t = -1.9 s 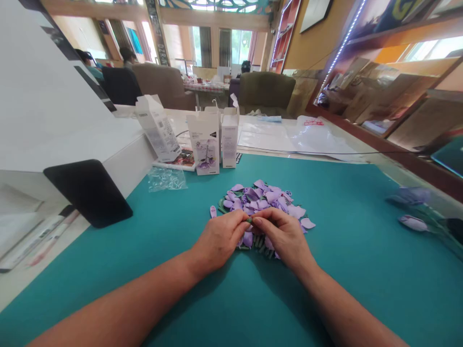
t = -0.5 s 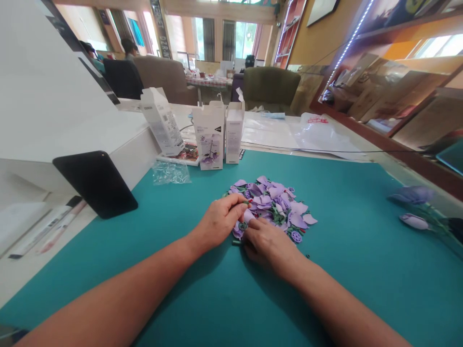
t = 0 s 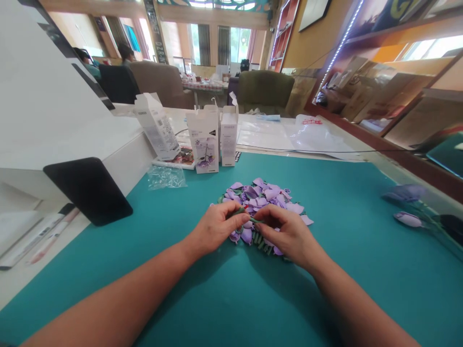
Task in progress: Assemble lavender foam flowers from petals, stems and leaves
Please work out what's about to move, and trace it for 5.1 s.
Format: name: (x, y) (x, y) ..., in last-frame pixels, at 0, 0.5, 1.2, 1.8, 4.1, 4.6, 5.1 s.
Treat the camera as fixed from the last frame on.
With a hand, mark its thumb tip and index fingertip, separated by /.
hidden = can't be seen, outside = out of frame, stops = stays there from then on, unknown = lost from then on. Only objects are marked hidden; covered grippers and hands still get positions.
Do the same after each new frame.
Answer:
long green plastic stem: (237, 212) (241, 211) (252, 217) (251, 219) hidden hidden (176, 196)
short green stem rod: (255, 221) (261, 215) (266, 211) (264, 214) hidden hidden hidden
left hand: (250, 217)/(244, 224) (252, 214)/(248, 226) (252, 220)/(255, 231) (252, 222)/(248, 237) unknown
right hand: (255, 226)/(253, 224) (260, 216)/(259, 215) (263, 211)/(265, 211) (259, 215)/(259, 216) (303, 230)/(300, 233) (303, 233)/(299, 235) (304, 234)/(301, 238)

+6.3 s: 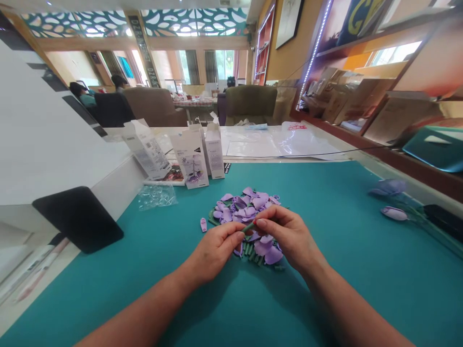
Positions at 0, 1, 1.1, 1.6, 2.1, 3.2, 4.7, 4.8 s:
long green plastic stem: (245, 229) (243, 231) (243, 231) (244, 233) (238, 222) (231, 224) (242, 229) (241, 229)
short green stem rod: hidden hidden hidden hidden (262, 226) (245, 226) (253, 222) (253, 222)
left hand: (245, 234)/(251, 240) (243, 233)/(247, 245) (244, 233)/(248, 245) (245, 235)/(250, 243) (239, 225)/(244, 233) (242, 228)/(242, 232) (240, 231)/(249, 230) (240, 231)/(249, 230)
right hand: (255, 221)/(257, 224) (251, 226)/(252, 228) (252, 226)/(251, 228) (250, 229)/(251, 234) (266, 227)/(263, 231) (249, 229)/(256, 227) (254, 220)/(252, 219) (253, 221)/(251, 220)

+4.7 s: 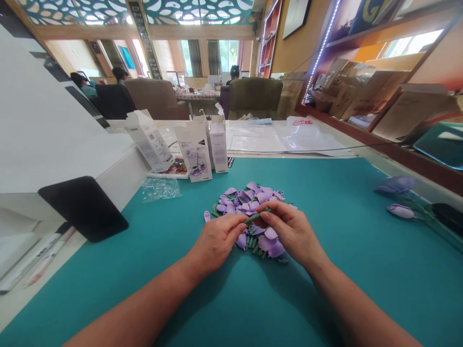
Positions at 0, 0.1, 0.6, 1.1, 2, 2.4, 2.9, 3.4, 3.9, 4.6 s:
long green plastic stem: (247, 222) (246, 222) (247, 221) (246, 218) (227, 239) (228, 240) (228, 239) (229, 236) (230, 234) (234, 233)
left hand: (245, 223)/(254, 223) (245, 224)/(254, 223) (245, 224)/(252, 224) (244, 223)/(251, 228) (239, 221)/(247, 211) (240, 221)/(246, 211) (241, 223)/(246, 213) (246, 222)/(248, 225) (246, 226)/(249, 227) (247, 228)/(250, 229)
right hand: (260, 213)/(258, 213) (259, 214)/(256, 213) (258, 213)/(257, 213) (262, 210)/(255, 214) (267, 233)/(259, 237) (269, 223)/(263, 228) (269, 222)/(264, 228) (271, 227)/(267, 233) (270, 228)/(265, 232) (269, 226)/(267, 228)

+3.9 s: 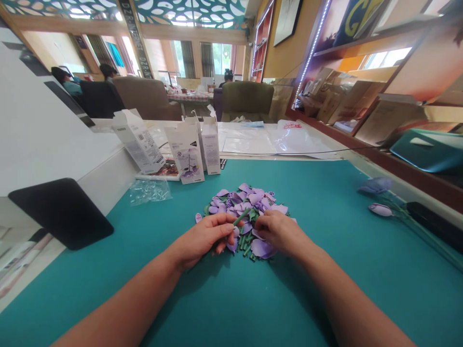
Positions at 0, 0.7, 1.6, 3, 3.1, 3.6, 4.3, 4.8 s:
long green plastic stem: (222, 236) (226, 235) (224, 231) (207, 242) (207, 242) (209, 238) (203, 234) (203, 234)
small green stem connector: hidden hidden (253, 217) (240, 226) (240, 226) hidden hidden hidden
left hand: (238, 228)/(241, 229) (238, 230)/(242, 230) (236, 226)/(239, 232) (239, 230)/(235, 245) (239, 230)/(234, 245) (234, 223)/(232, 238) (230, 219)/(230, 231) (230, 221)/(229, 234)
right hand: (261, 230)/(257, 233) (261, 227)/(259, 230) (255, 218)/(253, 219) (243, 227)/(242, 230) (243, 227)/(242, 231) (255, 216)/(251, 216) (273, 198)/(270, 199) (275, 200)/(272, 202)

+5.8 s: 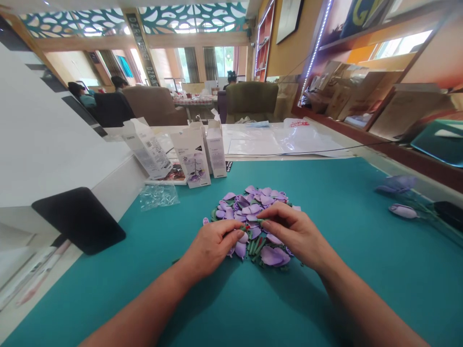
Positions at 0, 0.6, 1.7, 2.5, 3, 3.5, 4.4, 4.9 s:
long green plastic stem: (211, 244) (206, 242) (208, 242) (207, 243) (210, 240) (210, 241) (208, 242) (202, 240)
right hand: (262, 222)/(257, 221) (264, 224)/(259, 223) (297, 264)/(293, 273) (256, 224)/(253, 219) (249, 225)/(253, 224) (247, 225)/(251, 225) (246, 225)/(249, 227) (252, 222)/(250, 225)

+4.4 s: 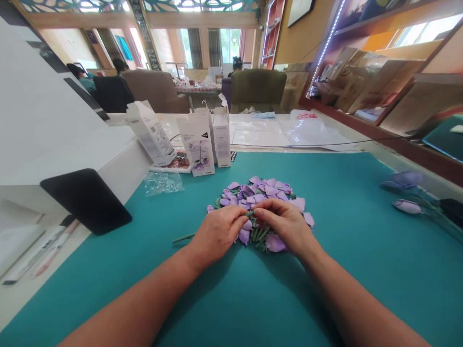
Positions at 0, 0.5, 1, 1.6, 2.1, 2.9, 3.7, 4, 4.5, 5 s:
left hand: (247, 217)/(249, 223) (243, 216)/(246, 216) (241, 215)/(246, 212) (241, 216)/(246, 212) (241, 216)/(247, 212) (240, 214)/(245, 213) (244, 214)/(250, 210) (244, 214)/(249, 211) (242, 213)/(245, 212) (245, 222)/(242, 228)
right hand: (252, 211)/(254, 214) (257, 209)/(254, 213) (277, 241)/(267, 240) (265, 226)/(260, 229) (253, 230)/(247, 229) (264, 220)/(260, 220) (265, 210)/(262, 207) (264, 211)/(261, 209) (261, 217)/(258, 217) (251, 224)/(245, 228)

